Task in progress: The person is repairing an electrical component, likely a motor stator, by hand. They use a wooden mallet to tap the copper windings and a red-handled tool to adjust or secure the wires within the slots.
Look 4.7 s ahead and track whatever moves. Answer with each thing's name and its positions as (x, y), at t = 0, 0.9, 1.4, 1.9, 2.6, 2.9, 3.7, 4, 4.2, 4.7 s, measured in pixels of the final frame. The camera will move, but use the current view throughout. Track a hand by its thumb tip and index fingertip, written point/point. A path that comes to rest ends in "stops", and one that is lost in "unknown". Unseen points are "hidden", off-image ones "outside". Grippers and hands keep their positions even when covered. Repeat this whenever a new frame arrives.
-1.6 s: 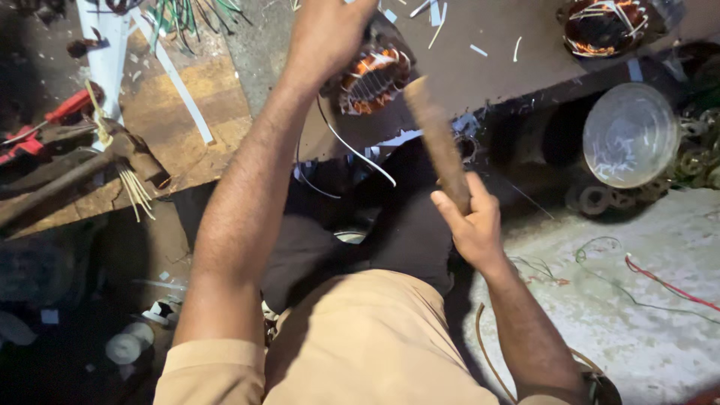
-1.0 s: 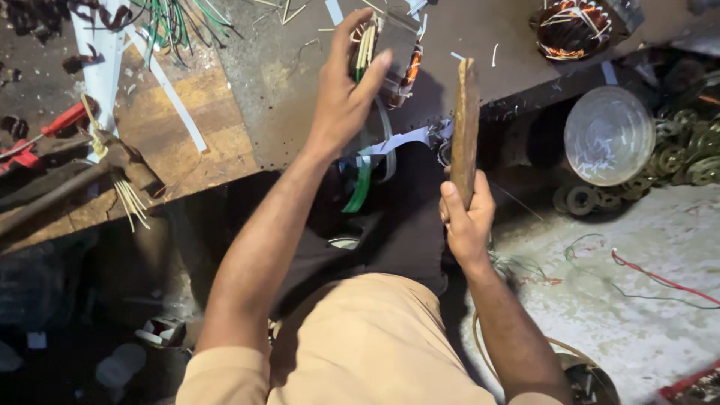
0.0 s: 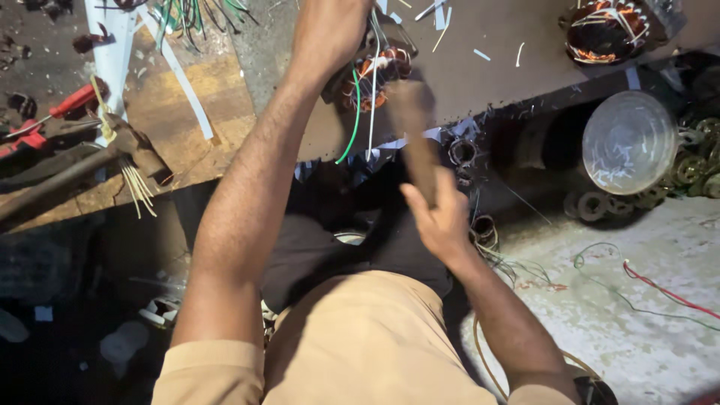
copper-wound stator with lead wires: (369, 65) (352, 92) (342, 97) (340, 102) (343, 96) (349, 93) (349, 100) (352, 101) (352, 102) (347, 95)
wooden stick mallet: (419, 146) hidden hidden (499, 70) stops
red-handled blade tool: hidden outside (456, 1) (429, 115) (387, 187) (379, 167) (380, 171) (363, 161) (360, 159) (358, 151)
left hand: outside/(352, 1) (343, 101)/(319, 67) (315, 4)/(313, 6) unknown
right hand: (404, 188)/(419, 177) (490, 10)/outside outside (423, 118)/(432, 104) (377, 185)/(385, 165) (373, 164)/(372, 153) (376, 169)/(375, 161) (368, 167)/(371, 169) (365, 165)/(370, 166) (363, 161)/(367, 162)

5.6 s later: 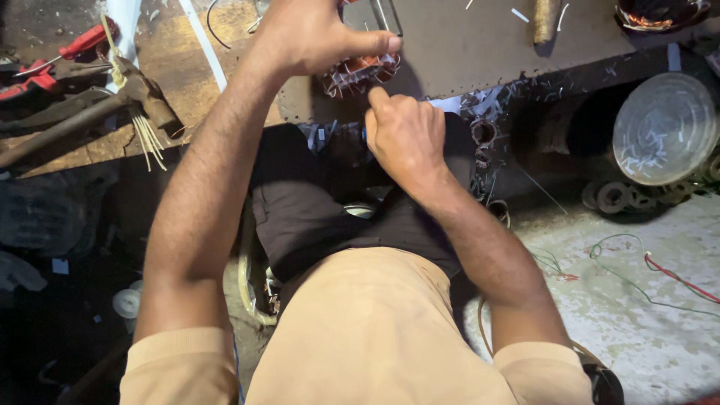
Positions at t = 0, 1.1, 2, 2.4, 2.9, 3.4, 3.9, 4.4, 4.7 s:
copper-wound stator with lead wires: (363, 45) (382, 33) (385, 34) (383, 38) (386, 37) (390, 42) stops
left hand: (393, 56)/outside outside (407, 3)/outside (405, 7)/outside (411, 16)/outside (418, 20)/outside (422, 21)/outside (424, 14)/outside (431, 16)/outside
right hand: (374, 113)/(383, 117) (335, 117)/(346, 109) (355, 146)/(386, 165) (343, 157)/(381, 171) (329, 132)/(371, 145) (344, 164)/(387, 174) (349, 154)/(389, 167) (336, 110)/(372, 131) (355, 161)/(395, 175)

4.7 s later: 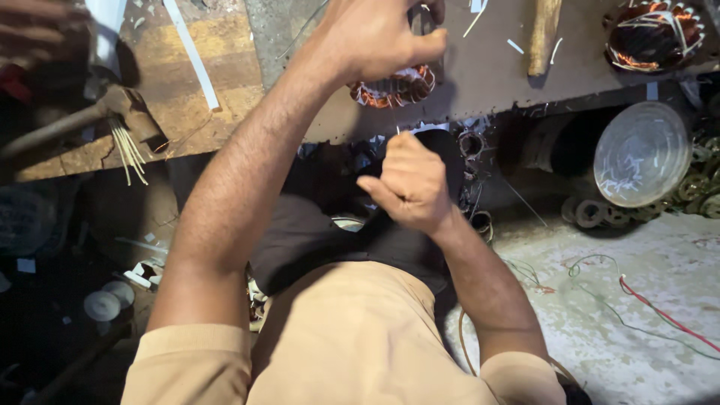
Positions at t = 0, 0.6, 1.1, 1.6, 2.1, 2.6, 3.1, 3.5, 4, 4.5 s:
copper-wound stator with lead wires: (401, 61) (405, 62) (411, 63) (410, 75) (409, 76) (416, 79) (419, 79) (418, 88) (417, 82) (423, 87)
red-handled blade tool: (398, 133) (400, 127) (402, 130) (404, 133) (405, 136) (409, 137) (412, 138) (415, 139) (414, 139) hidden
left hand: (440, 42)/(429, 16) (445, 52)/(431, 23) (448, 51)/(436, 24) (459, 65)/(448, 41) (459, 67)/(446, 47) (463, 75)/(454, 45) (467, 72)/(449, 55) (470, 79)/(453, 55) (466, 78)/(451, 57) (472, 78)/(460, 46)
right hand: (359, 177)/(397, 193) (356, 158)/(394, 175) (346, 127)/(383, 148) (364, 170)/(401, 189) (403, 162)/(416, 193) (357, 149)/(393, 169) (353, 134)/(383, 150) (378, 174)/(410, 195) (392, 169)/(418, 193) (357, 139)/(380, 156)

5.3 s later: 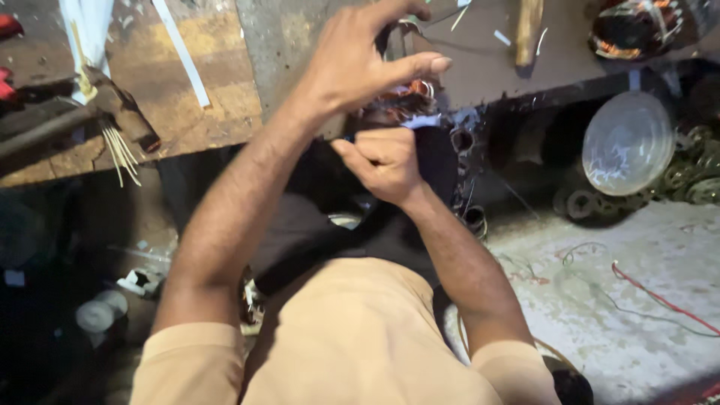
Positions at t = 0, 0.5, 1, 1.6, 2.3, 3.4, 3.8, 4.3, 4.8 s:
copper-wound stator with lead wires: (402, 70) (383, 75) (384, 72) (390, 70) (397, 74) (402, 77) (407, 78) (408, 75) (405, 81)
left hand: (431, 64)/(417, 20) (400, 64)/(403, 27) (397, 62)/(403, 21) (403, 59)/(407, 25) (416, 61)/(414, 30) (431, 71)/(421, 41) (434, 71)/(428, 40) stops
right hand: (341, 139)/(370, 162) (356, 180)/(386, 201) (350, 169)/(378, 191) (327, 150)/(364, 175) (363, 179)/(398, 198) (365, 181)/(398, 202) (380, 177)/(409, 199) (354, 152)/(392, 175) (346, 154)/(385, 176)

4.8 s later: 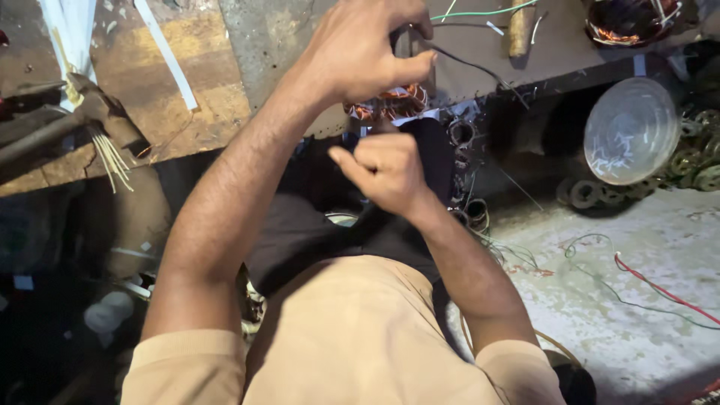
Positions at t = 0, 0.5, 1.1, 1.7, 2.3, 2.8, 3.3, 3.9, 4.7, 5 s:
copper-wound stator with lead wires: (396, 73) (396, 70) (396, 69) (394, 64) (380, 69) (381, 71) (382, 74) stops
red-handled blade tool: (395, 140) (396, 140) hidden hidden (378, 130) hidden hidden hidden hidden hidden
left hand: (425, 66)/(418, 31) (429, 63)/(422, 32) (433, 65)/(422, 34) (428, 62)/(418, 31) (425, 61)/(409, 33) (427, 65)/(412, 35) (424, 71)/(408, 47) stops
right hand: (339, 151)/(379, 172) (377, 175)/(408, 198) (342, 145)/(384, 162) (340, 142)/(378, 161) (352, 162)/(390, 182) (344, 163)/(384, 180) (329, 131)/(363, 152) (355, 175)/(395, 193) (343, 150)/(377, 170) (333, 137)/(364, 154)

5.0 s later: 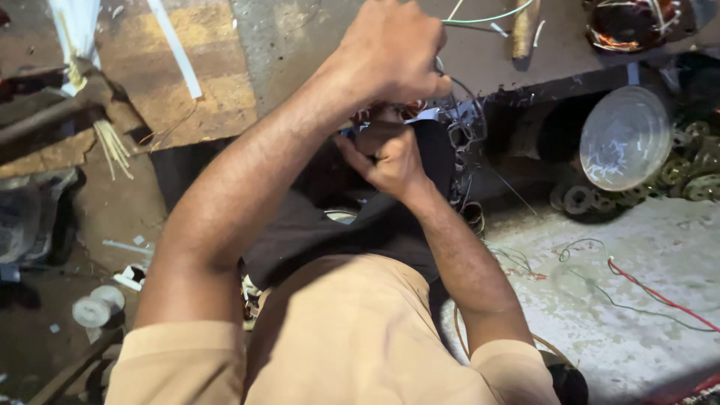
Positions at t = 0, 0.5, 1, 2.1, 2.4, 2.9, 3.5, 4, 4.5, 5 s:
copper-wound stator with lead wires: (394, 81) (393, 69) (387, 81) (354, 70) (344, 70) (354, 83) (353, 72) stops
red-handled blade tool: hidden hidden (482, 137) (359, 133) (354, 140) hidden hidden hidden hidden hidden
left hand: (436, 80)/(418, 56) (395, 31)/(407, 20) outside/(378, 12) (371, 60)/(359, 23) (350, 50)/(348, 20) (360, 64)/(357, 37) (368, 53)/(361, 29) (371, 51)/(365, 26) (370, 49)/(366, 27) (372, 54)/(369, 30)
right hand: (341, 139)/(370, 157) (340, 135)/(374, 156) (488, 178)/(479, 210) (352, 169)/(378, 188) (358, 168)/(378, 191) (303, 147)/(341, 168) (337, 177)/(373, 191) (338, 183)/(374, 197) (328, 188)/(367, 200) (312, 159)/(351, 176)

